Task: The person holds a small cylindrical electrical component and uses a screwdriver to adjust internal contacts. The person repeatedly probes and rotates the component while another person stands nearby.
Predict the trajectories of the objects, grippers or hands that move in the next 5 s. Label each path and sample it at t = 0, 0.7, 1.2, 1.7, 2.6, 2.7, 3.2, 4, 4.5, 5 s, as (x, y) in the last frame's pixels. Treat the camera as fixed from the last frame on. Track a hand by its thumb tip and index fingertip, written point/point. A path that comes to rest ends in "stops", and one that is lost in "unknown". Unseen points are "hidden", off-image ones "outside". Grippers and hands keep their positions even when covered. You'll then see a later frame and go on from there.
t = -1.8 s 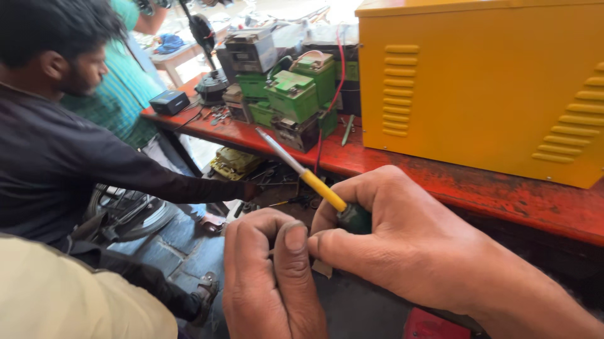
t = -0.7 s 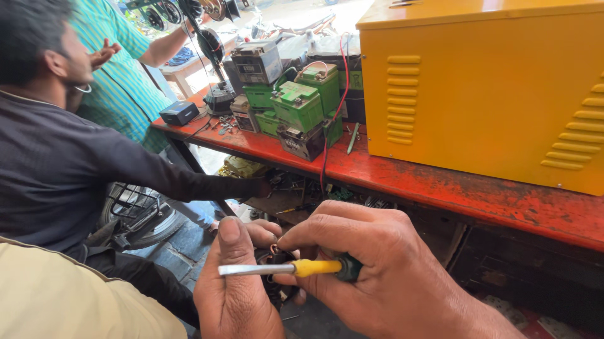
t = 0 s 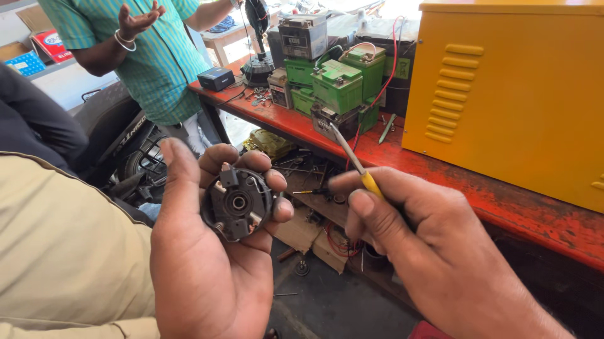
flathead screwdriver with green handle and yellow sleeve: (379, 195) (375, 201) (388, 194) (392, 196) (385, 252) (384, 256) (386, 270) (414, 246) (351, 232) (369, 187)
round black motor brush holder: (238, 202) (259, 222) (262, 225) (275, 232) (302, 270) (301, 276) (315, 307) (292, 253) (211, 214) (211, 218)
left hand: (163, 151)/(227, 157) (214, 181)/(240, 147) (167, 157)/(249, 148) (265, 173)/(265, 150) (274, 215)/(301, 207) (275, 220)/(303, 211) (310, 255)/(310, 237) (285, 243)/(294, 197) (155, 197)/(200, 158) (159, 194)/(191, 155)
right hand: (355, 196)/(341, 186) (332, 212)/(316, 164) (354, 222)/(306, 173) (351, 222)/(313, 180) (322, 258)/(315, 249) (324, 267)/(320, 253) (332, 292)/(338, 283) (352, 251)/(365, 229) (355, 225)/(359, 249) (277, 202)/(295, 181)

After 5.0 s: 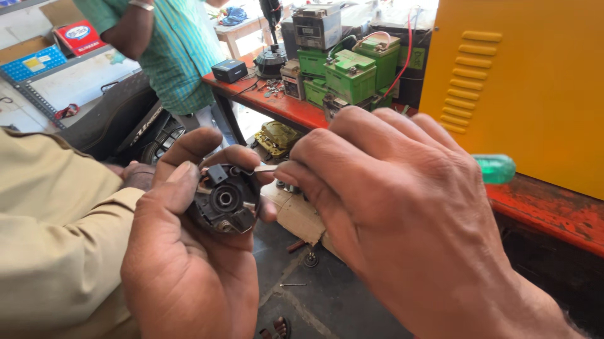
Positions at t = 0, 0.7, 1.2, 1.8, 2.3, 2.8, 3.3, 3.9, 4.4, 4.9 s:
flathead screwdriver with green handle and yellow sleeve: (387, 169) (347, 167) (335, 191) (371, 215) (379, 263) (403, 265) (415, 266) (415, 256) (395, 257) hidden
round black motor brush holder: (226, 199) (226, 196) (250, 199) (292, 220) (300, 251) (319, 251) (332, 273) (346, 285) (350, 282) (325, 274)
left hand: (176, 172)/(206, 136) (176, 169)/(209, 143) (200, 167)/(245, 148) (247, 183)/(304, 171) (316, 241)/(316, 220) (368, 275)/(341, 228) (378, 300)/(339, 240) (385, 308)/(351, 248) (379, 303)/(351, 250) (350, 275)/(334, 243)
right hand: (293, 183)/(311, 162) (255, 191)/(258, 152) (282, 190)/(296, 168) (312, 209)/(320, 197) (331, 252)/(333, 231) (345, 225)/(339, 246) (363, 248)/(360, 265) (363, 264)/(375, 268) (366, 264)/(373, 262) (332, 268)/(336, 270)

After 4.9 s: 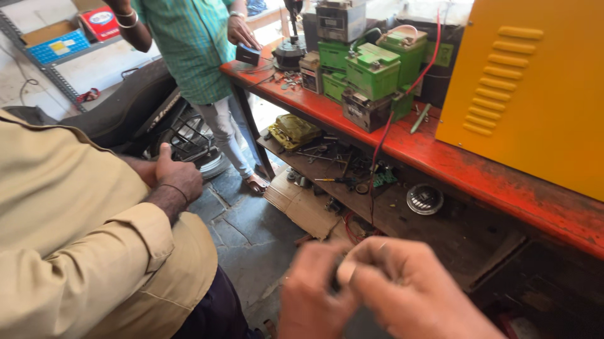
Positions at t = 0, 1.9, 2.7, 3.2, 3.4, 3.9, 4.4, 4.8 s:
flathead screwdriver with green handle and yellow sleeve: hidden (404, 314) (411, 314) (423, 261) (416, 256) (402, 241) (384, 253) (385, 280)
round black motor brush holder: (337, 275) (330, 302) (357, 311) (360, 279) (361, 282) (224, 169) (266, 226) (337, 316)
left hand: (362, 278)/(348, 244) (324, 296)/(328, 261) (348, 307)/(346, 275) (342, 289)/(345, 262) (355, 297)/(357, 258) (240, 214)/(210, 145) (265, 241)/(250, 195) (336, 310)/(327, 281)
right hand: (345, 270)/(349, 272) (381, 309)/(374, 313) (380, 319)/(388, 309) (390, 269)/(397, 261) (374, 253)/(371, 256) (384, 238)/(365, 244) (373, 252)/(362, 243) (367, 274)/(354, 260)

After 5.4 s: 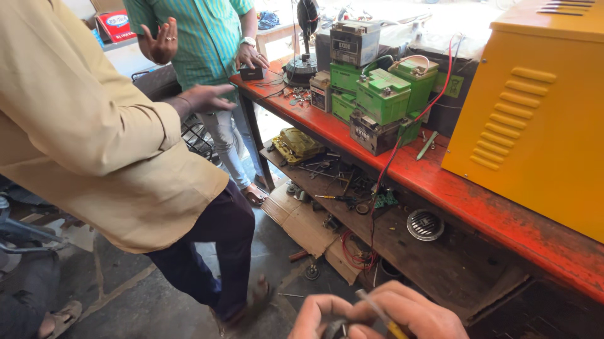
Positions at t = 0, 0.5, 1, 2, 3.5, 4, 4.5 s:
flathead screwdriver with green handle and yellow sleeve: (398, 331) (404, 335) outside (434, 289) hidden hidden (368, 321)
round black motor brush holder: (337, 331) hidden hidden (361, 295) (363, 336) (343, 328) (325, 314)
left hand: (347, 319)/(345, 303) (373, 332)/(369, 320) (404, 334)/(396, 321) (360, 299)/(364, 273) (383, 331)/(382, 317) (344, 321)/(343, 313) (321, 302)/(321, 277)
right hand: (355, 330)/(361, 319) outside outside (403, 296)/(402, 285) unknown

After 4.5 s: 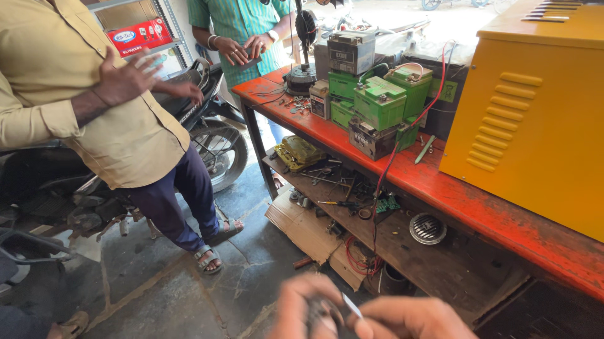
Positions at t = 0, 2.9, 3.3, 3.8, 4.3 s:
flathead screwdriver with green handle and yellow sleeve: (366, 323) hidden hidden outside outside
round black motor brush holder: (324, 316) outside outside (348, 332) (350, 335)
left hand: (321, 305)/(320, 280) (367, 323)/(356, 326) (361, 335)/(360, 321) (356, 335)/(350, 288) (366, 330)/(366, 299)
right hand: (357, 317)/(349, 315) (372, 329)/outside (380, 320)/outside (373, 330)/(377, 320) (372, 326)/(380, 327)

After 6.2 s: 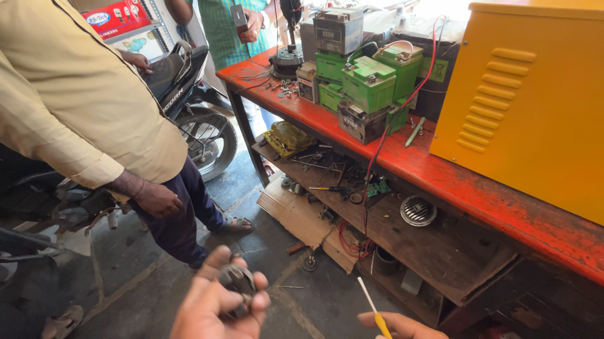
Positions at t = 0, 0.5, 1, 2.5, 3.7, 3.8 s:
flathead screwdriver with green handle and yellow sleeve: hidden hidden (378, 324) (375, 220) (340, 227) (349, 222)
round black motor brush holder: (237, 290) (270, 298) (286, 264) (230, 182) (237, 179) (248, 191)
left hand: (231, 296)/(224, 251) (264, 294)/(267, 267) (287, 279)/(280, 230) (236, 212)/(210, 148) (212, 207)/(225, 148) (227, 218)/(240, 164)

